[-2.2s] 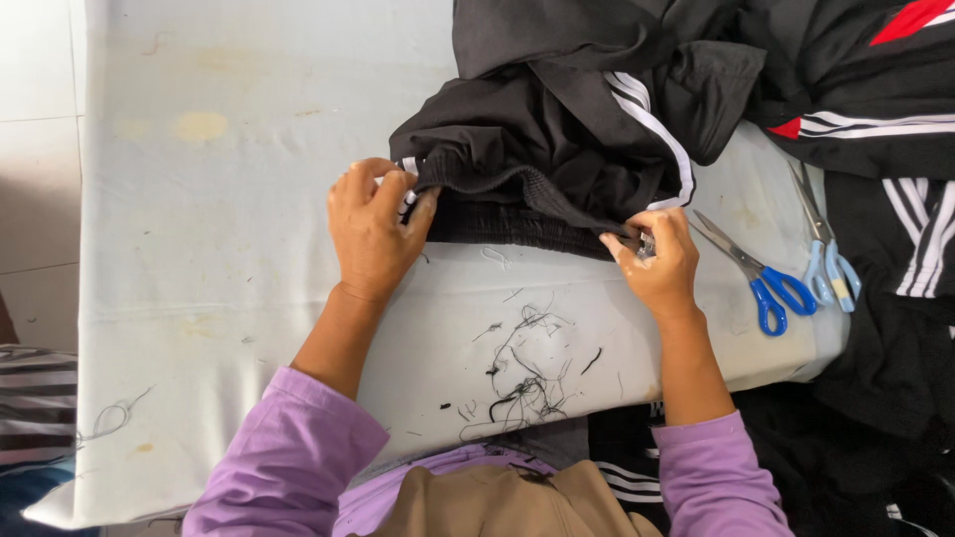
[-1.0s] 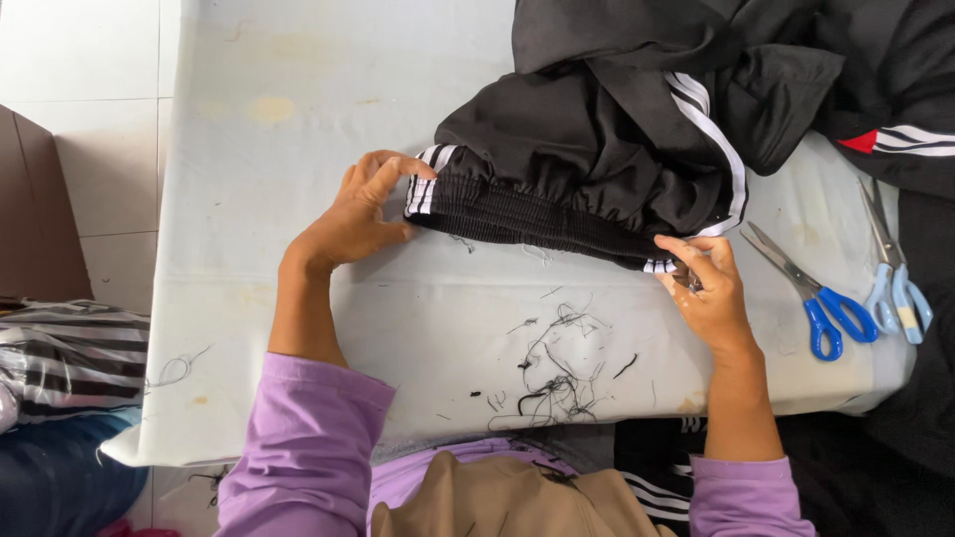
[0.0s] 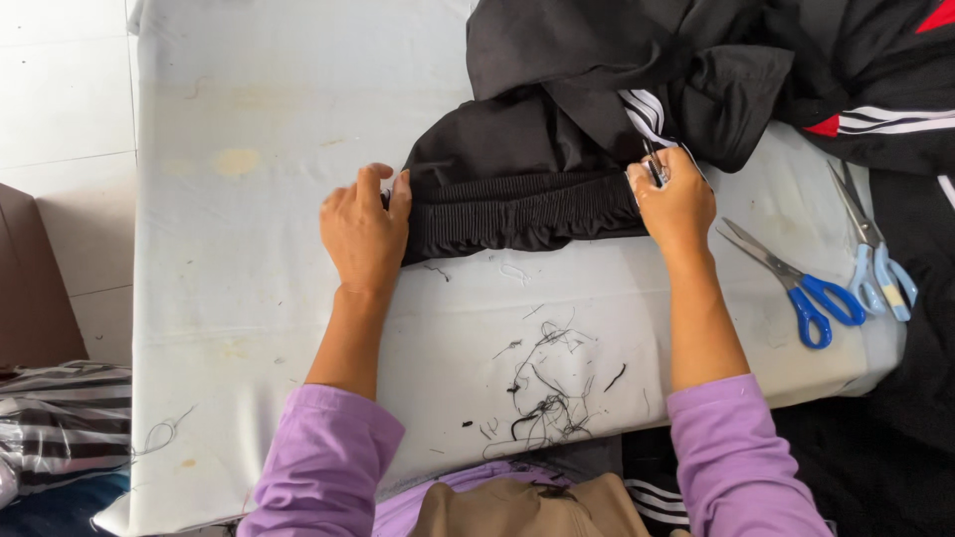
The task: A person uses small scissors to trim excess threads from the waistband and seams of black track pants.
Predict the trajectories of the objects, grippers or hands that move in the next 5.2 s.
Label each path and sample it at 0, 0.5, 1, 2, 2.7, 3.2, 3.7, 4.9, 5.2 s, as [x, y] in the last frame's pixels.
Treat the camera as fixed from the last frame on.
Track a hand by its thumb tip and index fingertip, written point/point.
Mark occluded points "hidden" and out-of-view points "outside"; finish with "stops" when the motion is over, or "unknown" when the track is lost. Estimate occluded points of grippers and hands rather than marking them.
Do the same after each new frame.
small thread snips: [655, 169] [666, 176] [567, 216] [573, 211] [582, 209] [577, 232] [575, 225] [539, 274] [568, 288]
left hand: [402, 176]/[385, 181] [505, 226]/[498, 199] [499, 209]/[491, 196] [503, 200]/[497, 189] [499, 197]/[494, 185] [518, 220]/[517, 204] [516, 217]/[521, 201] [515, 219]/[514, 217] [512, 220]/[515, 215]
right hand: [637, 173]/[649, 168] [638, 177]/[651, 170] [557, 198]/[557, 188] [557, 195]/[562, 187] [564, 192]/[564, 192] [545, 210]/[539, 213] [549, 212]/[545, 221] [546, 242]/[547, 208] [561, 219]/[560, 205]

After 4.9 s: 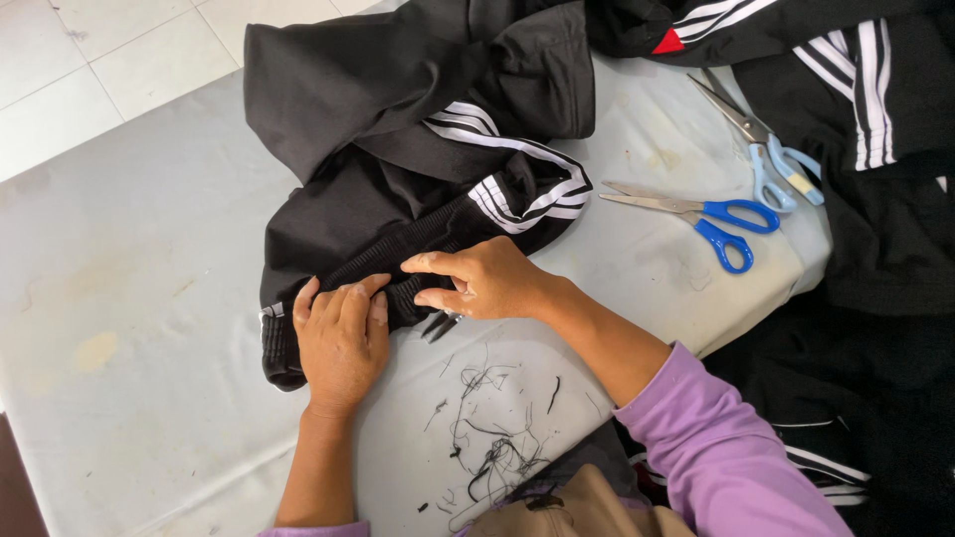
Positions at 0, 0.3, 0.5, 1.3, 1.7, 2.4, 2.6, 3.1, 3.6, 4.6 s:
black track pants with white stripes: [418, 164] [417, 163] [417, 163] [417, 163] [425, 165] [457, 138] [465, 135] [524, 102] [719, 187] outside
small thread snips: [445, 319] [480, 320] stops
left hand: [380, 293]/[379, 290] [379, 293]/[380, 287] [379, 293]/[380, 288] [381, 295]/[383, 287] [362, 328]/[303, 260] [427, 283]/[400, 227] [488, 276]/[435, 191] [401, 224]/[372, 190] [608, 108]/[501, 79] [558, 166]/[552, 110]
right hand: [420, 300]/[406, 268] [425, 271]/[417, 259] [434, 246]/[432, 241] [443, 251]/[441, 237] [483, 258]/[476, 173] [423, 312]/[439, 191] [437, 252]/[452, 160] [560, 142]/[577, 113] [884, 241]/[883, 226] outside

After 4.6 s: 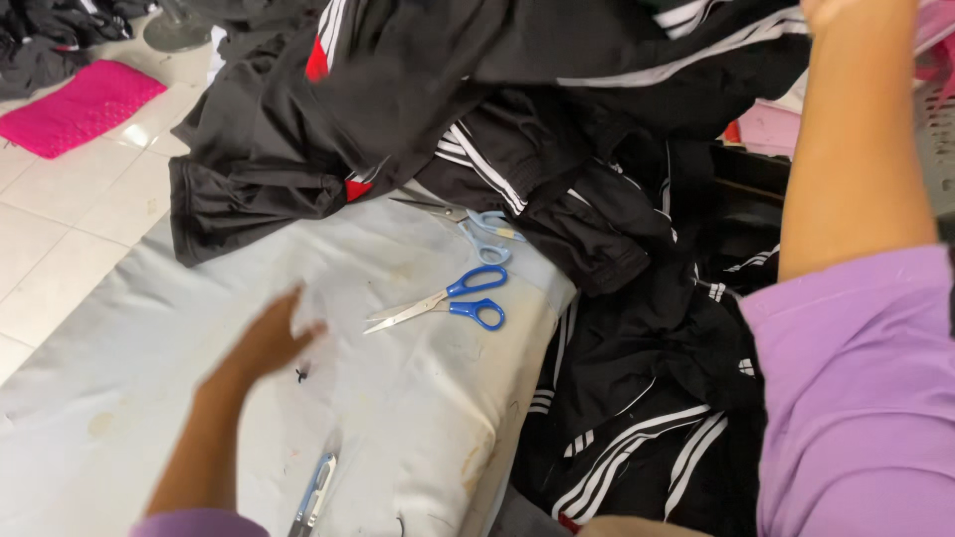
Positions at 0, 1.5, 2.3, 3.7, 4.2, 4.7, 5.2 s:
black track pants with white stripes: [627, 45] [520, 144] [498, 128] [586, 245] stops
dark blue-handled scissors: [440, 301] [440, 301] [440, 301] [391, 266] [403, 269] stops
left hand: [318, 324]/[293, 282] [475, 349]/[460, 309] [476, 349]/[463, 314] [306, 495]/[302, 460] [303, 495]/[296, 464] [307, 486]/[296, 463] [310, 494]/[297, 467]
right hand: outside [551, 100]/[541, 60] [500, 179]/[491, 124] [413, 285]/[401, 246] [483, 417]/[483, 379] [757, 427]/[785, 402] [720, 370]/[712, 372]

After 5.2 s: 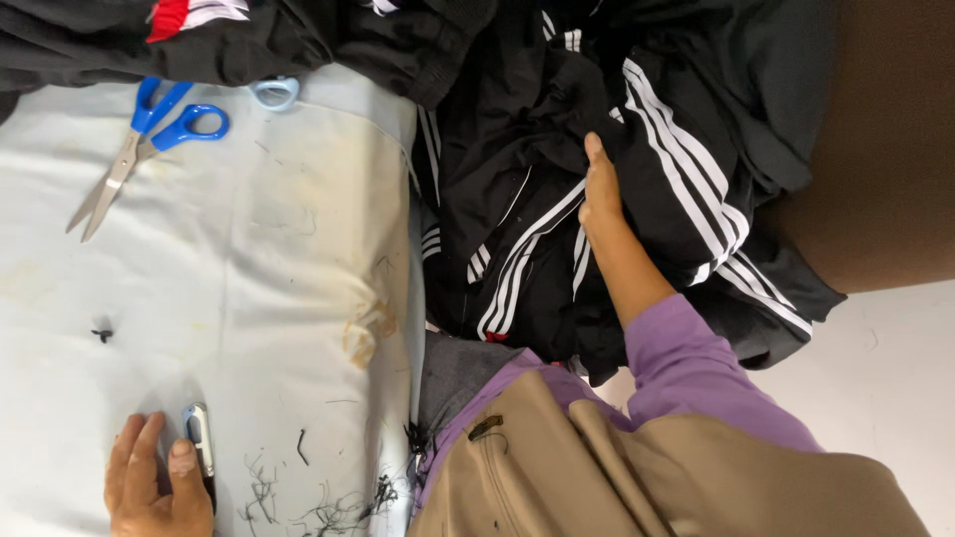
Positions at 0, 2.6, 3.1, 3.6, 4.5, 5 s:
black track pants with white stripes and red patch: [530, 231] [132, 424] [59, 483] outside outside outside
right hand: [592, 134]/[590, 139] [442, 305]/[422, 258] unknown

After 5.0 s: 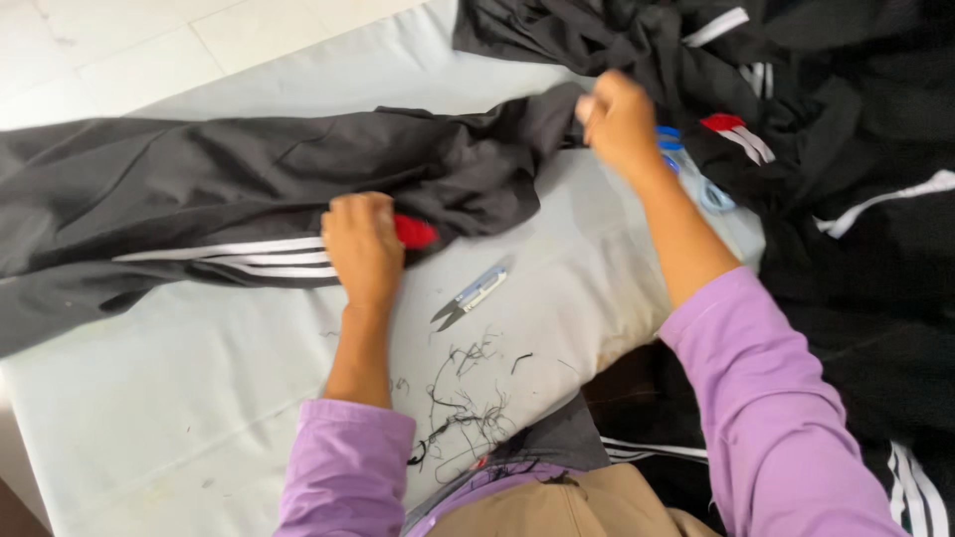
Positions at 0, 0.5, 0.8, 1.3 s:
black track pants with white stripes and red patch: [284, 194] [205, 199] [225, 199] [206, 214]
left hand: [380, 212]/[381, 208] [325, 216]/[299, 197] [413, 220]/[411, 214] [360, 200]/[341, 189]
right hand: [588, 106]/[594, 110] [419, 155]/[419, 142] [433, 158]/[449, 129] [430, 180]/[433, 185]

